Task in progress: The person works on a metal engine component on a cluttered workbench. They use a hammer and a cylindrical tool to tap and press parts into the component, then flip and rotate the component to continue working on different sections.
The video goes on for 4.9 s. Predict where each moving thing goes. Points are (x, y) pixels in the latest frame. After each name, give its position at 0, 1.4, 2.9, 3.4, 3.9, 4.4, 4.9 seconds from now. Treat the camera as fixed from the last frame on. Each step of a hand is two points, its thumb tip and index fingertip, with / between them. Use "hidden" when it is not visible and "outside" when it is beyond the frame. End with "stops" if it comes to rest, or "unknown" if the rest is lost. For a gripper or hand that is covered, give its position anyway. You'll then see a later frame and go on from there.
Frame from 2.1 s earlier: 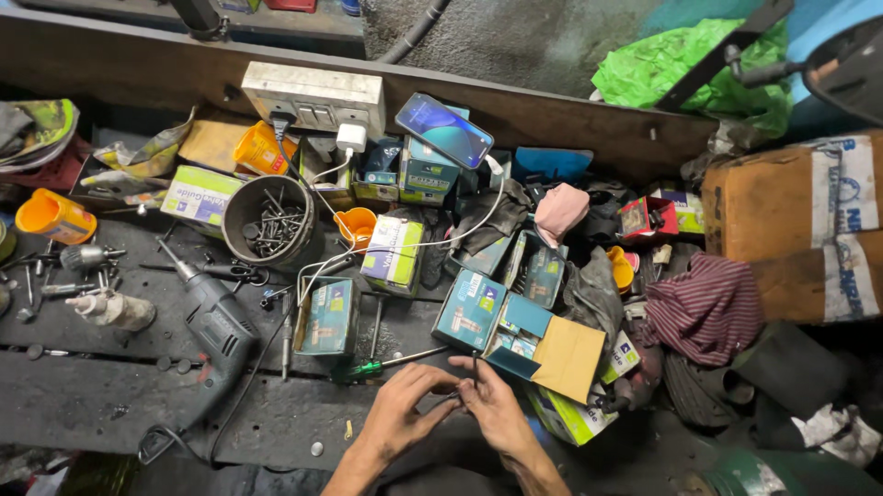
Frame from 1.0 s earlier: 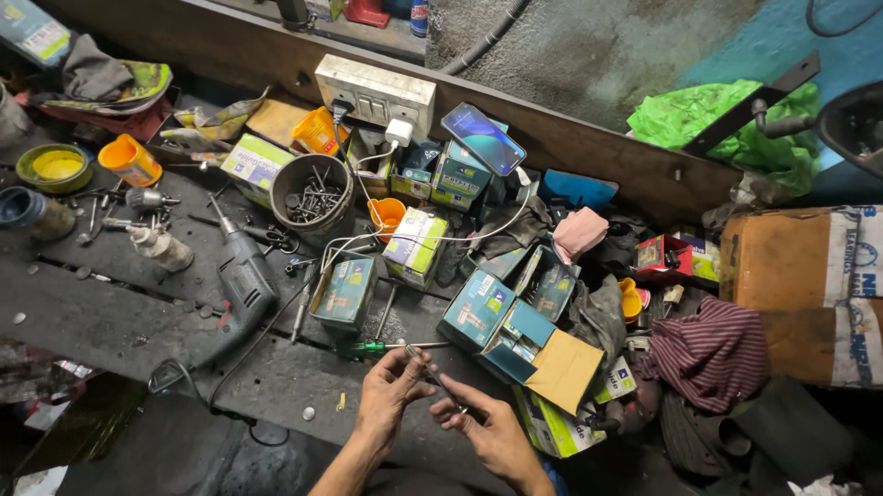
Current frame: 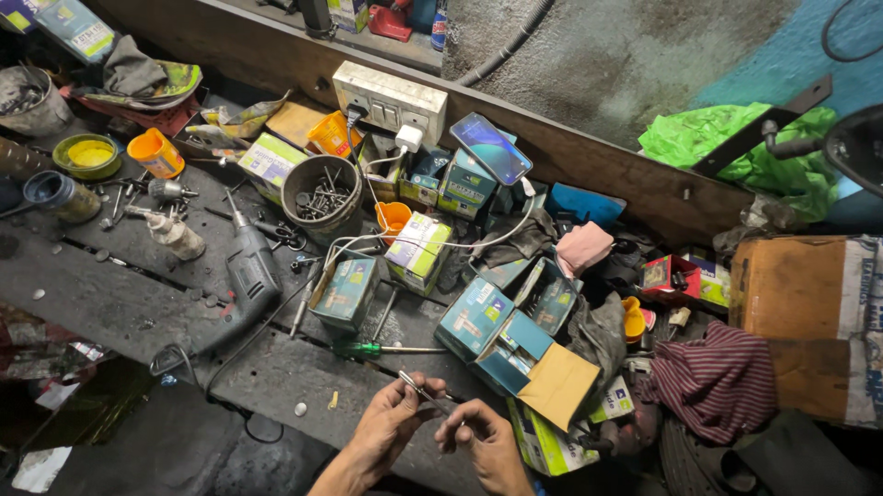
thin steel engine valve: (425, 391) (352, 299) hidden outside outside outside outside
left hand: (408, 386)/(423, 383) (350, 314)/(358, 303) outside outside outside outside outside
right hand: (459, 430)/(448, 422) (374, 343)/(362, 337) outside outside outside outside outside

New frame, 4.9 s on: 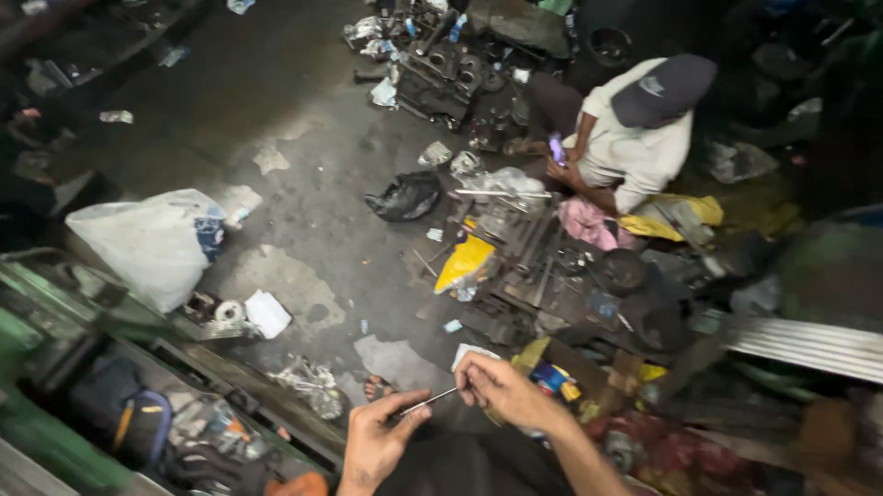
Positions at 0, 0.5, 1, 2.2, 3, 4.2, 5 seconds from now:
thin steel engine valve: (433, 398) (276, 260) (197, 81) outside hidden outside outside
left hand: (424, 408)/(421, 389) (279, 269)/(269, 255) (201, 86)/(200, 77) outside outside outside outside
right hand: (465, 369)/(463, 385) (300, 244)/(303, 250) (215, 77)/(207, 73) outside outside outside outside

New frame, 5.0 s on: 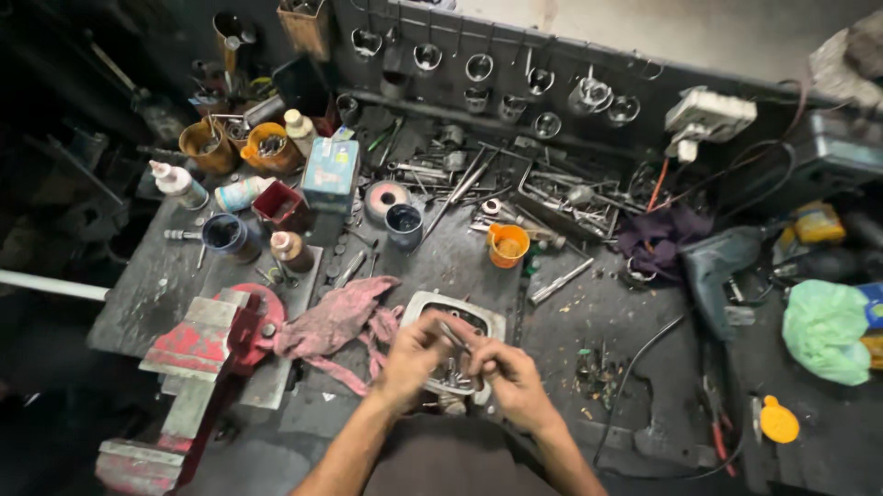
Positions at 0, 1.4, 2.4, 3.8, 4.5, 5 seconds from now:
thin steel engine valve: (454, 336) (570, 259) (576, 286) stops
aluminium cylinder head: (454, 344) (454, 344) (450, 345) (436, 344) (430, 346) (426, 354)
pink rag: (342, 324) (342, 324) (342, 324) (342, 324) (325, 345) (326, 341)
left hand: (453, 335)/(454, 326) (421, 321)/(422, 323) (455, 315)/(462, 309) (409, 305)/(410, 291) (348, 365)/(359, 330) (352, 343)/(364, 328)
right hand: (480, 362)/(473, 371) (561, 265)/(563, 259) (547, 310)/(544, 301) (478, 317)/(487, 298) (485, 316)/(496, 298) (552, 305)/(545, 280)

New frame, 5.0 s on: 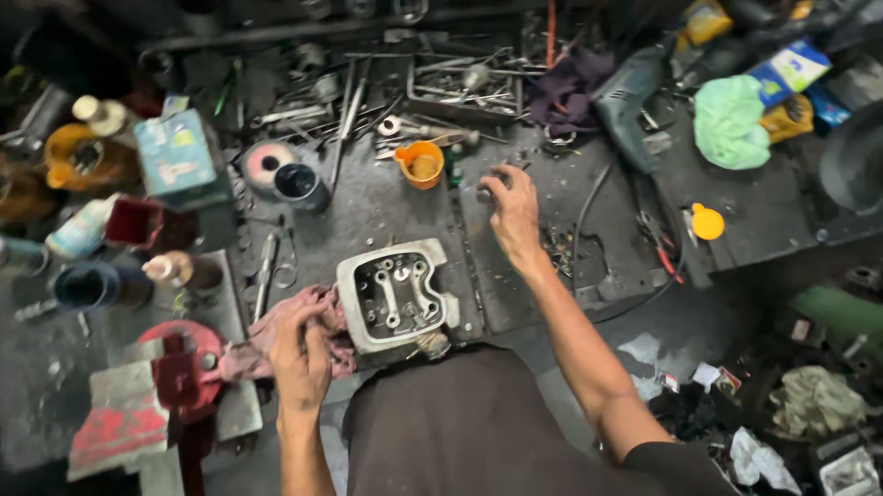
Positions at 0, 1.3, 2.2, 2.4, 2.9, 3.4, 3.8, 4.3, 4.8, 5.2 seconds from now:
cylindrical steel punch: (494, 187) (369, 217) (387, 221) (391, 222) (388, 230) stops
long-handled hammer: hidden (704, 200) (607, 259) (535, 263) (503, 252) (497, 246) (493, 252) (495, 265) (494, 251) (492, 247)
left hand: (316, 323)/(320, 304) (364, 200)/(384, 202) (409, 215)/(402, 231) (415, 225)/(402, 244) (411, 233)/(405, 251) (411, 227)/(408, 249) (415, 230)/(401, 249) (423, 222)/(413, 240) (425, 230)/(410, 247) (419, 240)/(399, 253)
right hand: (497, 201)/(481, 180) (676, 182)/(695, 173) (603, 248)/(590, 245) (518, 246)/(509, 235) (447, 200)/(436, 208) (429, 192)/(417, 202) (417, 201)/(409, 206) (420, 212)/(415, 218) (424, 200)/(415, 204) (430, 196)/(416, 203)

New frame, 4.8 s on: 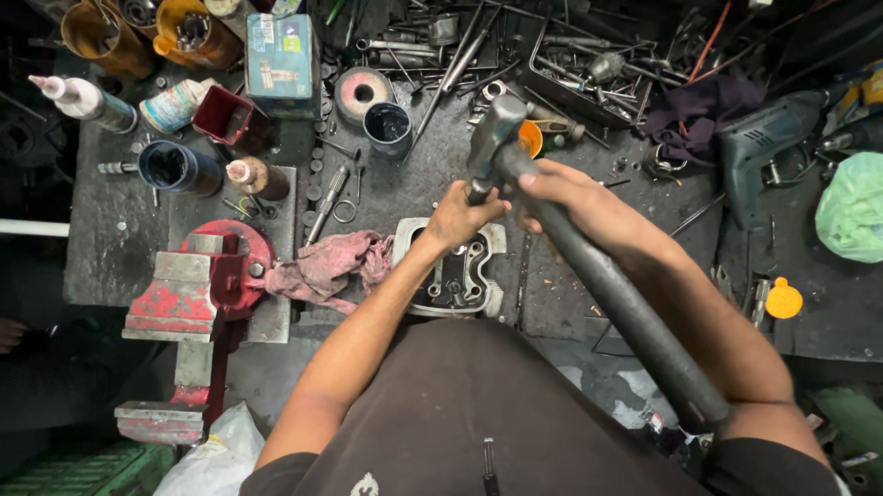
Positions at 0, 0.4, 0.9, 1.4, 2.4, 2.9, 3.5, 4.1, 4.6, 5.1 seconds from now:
long-handled hammer: (585, 256) (593, 255) (578, 279) (662, 157) (586, 276) (705, 230) (587, 295) (572, 298) (729, 218) (576, 290)
left hand: (506, 205)/(485, 216) (498, 213)/(473, 219) stops
right hand: (533, 180)/(518, 179) (550, 182)/(526, 181) (521, 198)/(504, 201) (693, 147)/(645, 110) (530, 215)/(527, 211) (701, 159)/(659, 156) (541, 208)/(515, 208) (529, 218)/(518, 218) (727, 199)/(701, 199) (529, 215)/(517, 238)

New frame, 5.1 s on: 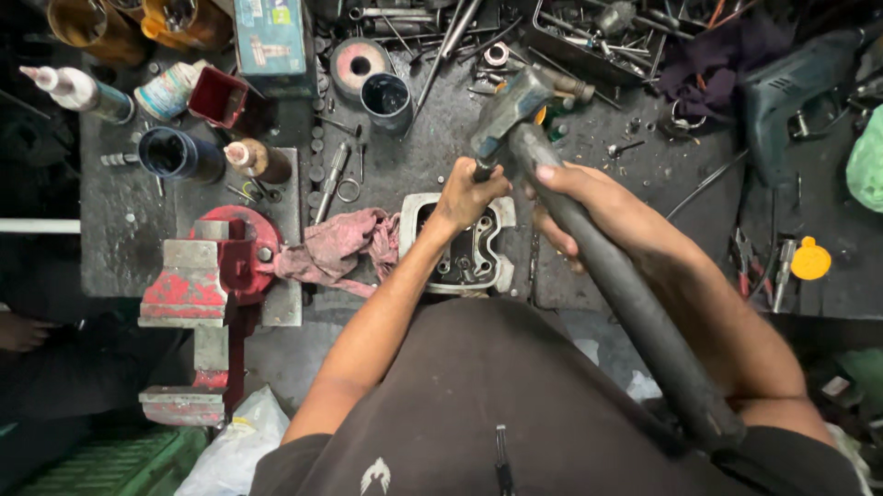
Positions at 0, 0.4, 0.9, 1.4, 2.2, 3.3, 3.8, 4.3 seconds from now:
long-handled hammer: (596, 248) (725, 85) (618, 228) (613, 202) (673, 140) (604, 265) (709, 132) (711, 203)
right hand: (544, 172)/(532, 199) (776, 79)/(740, 45) (597, 155)/(582, 169) (569, 167)/(571, 164) (620, 146)/(608, 134) (559, 181)/(547, 219) (679, 123)/(661, 119) (686, 174)/(660, 180)

